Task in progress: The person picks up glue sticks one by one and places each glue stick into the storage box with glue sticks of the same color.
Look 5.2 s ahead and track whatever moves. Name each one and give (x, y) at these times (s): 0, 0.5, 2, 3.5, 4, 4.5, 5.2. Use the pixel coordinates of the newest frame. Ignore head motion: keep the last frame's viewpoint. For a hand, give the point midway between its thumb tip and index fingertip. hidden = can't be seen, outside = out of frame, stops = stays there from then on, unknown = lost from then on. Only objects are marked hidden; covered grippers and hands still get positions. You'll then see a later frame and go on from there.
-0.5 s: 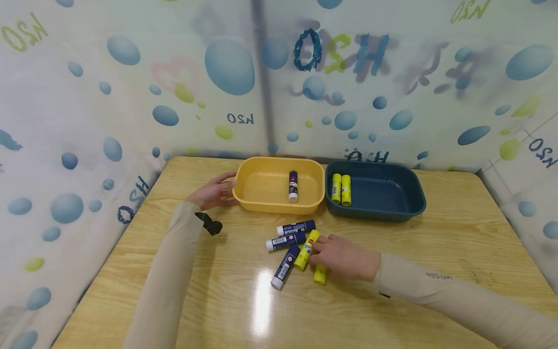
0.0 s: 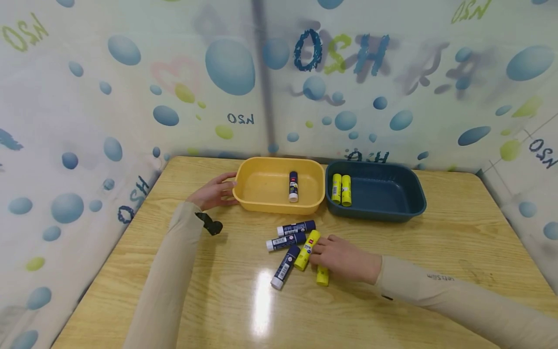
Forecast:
yellow glue stick: (323, 271) (324, 276) (340, 265) (356, 220) (359, 207) (364, 198) (364, 194)
right hand: (313, 267) (319, 275) (338, 266) (352, 221) (358, 207) (362, 198) (361, 191)

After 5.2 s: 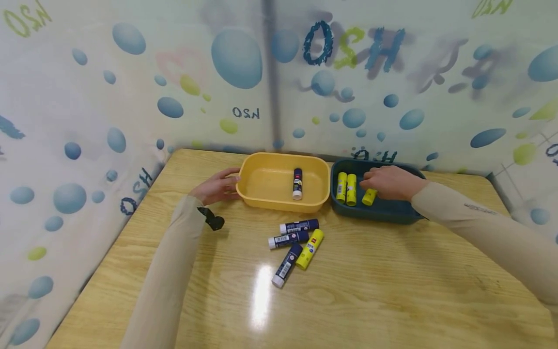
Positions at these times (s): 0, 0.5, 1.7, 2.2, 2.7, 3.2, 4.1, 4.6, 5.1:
left hand: (237, 175) (237, 174) (237, 174) (231, 176) (227, 189) (242, 211) (273, 230) (286, 227) (293, 228)
right hand: (367, 191) (360, 194) (365, 194) (381, 204) (400, 202) (425, 193) (424, 190) (421, 189) (420, 191)

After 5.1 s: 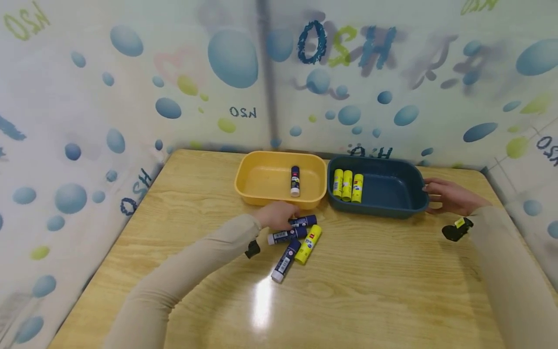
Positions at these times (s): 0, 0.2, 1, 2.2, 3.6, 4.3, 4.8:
navy glue stick with white base: (299, 222) (299, 222) (299, 224) (295, 190) (276, 175) (288, 179) (294, 182)
left hand: (291, 224) (291, 224) (291, 227) (285, 191) (269, 178) (282, 182) (288, 184)

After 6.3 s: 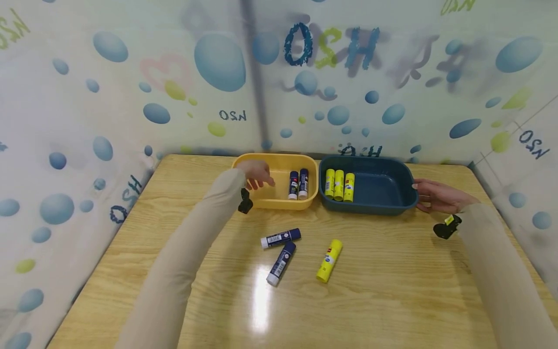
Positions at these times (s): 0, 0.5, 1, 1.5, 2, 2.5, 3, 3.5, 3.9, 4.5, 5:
navy glue stick with white base: (281, 238) (281, 238) (281, 238) (281, 238) (281, 238) (281, 238) (281, 238) (283, 239) (281, 237) (281, 221) (277, 196)
left hand: (267, 183) (260, 187) (255, 197) (254, 202) (266, 219) (272, 237) (274, 240) (275, 240) (274, 239) (276, 223) (273, 197)

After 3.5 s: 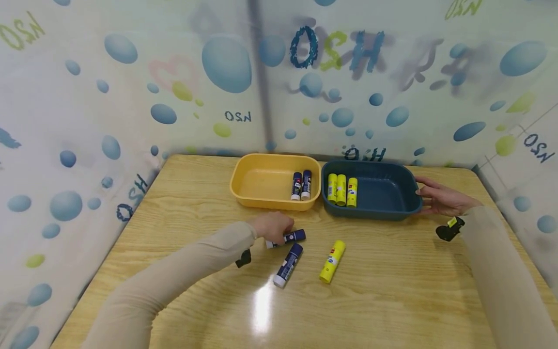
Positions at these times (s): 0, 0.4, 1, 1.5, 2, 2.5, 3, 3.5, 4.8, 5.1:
navy glue stick with white base: (286, 239) (284, 237) (284, 221) (281, 196) (273, 179) (272, 180) (277, 180) (284, 182) stops
left hand: (279, 240) (277, 239) (279, 223) (277, 197) (271, 181) (268, 182) (274, 181) (277, 185) (275, 182) (270, 185)

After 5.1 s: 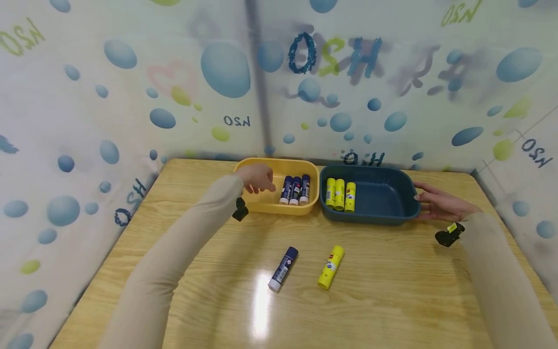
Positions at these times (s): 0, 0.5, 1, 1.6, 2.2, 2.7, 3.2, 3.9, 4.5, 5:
navy glue stick with white base: (283, 269) (283, 269) (283, 269) (283, 269) (283, 269) (284, 269) (284, 269) (282, 248) (282, 225) (280, 206)
left hand: (268, 189) (269, 205) (271, 227) (276, 250) (283, 260) (288, 262) (289, 262) (287, 240) (285, 216) (282, 198)

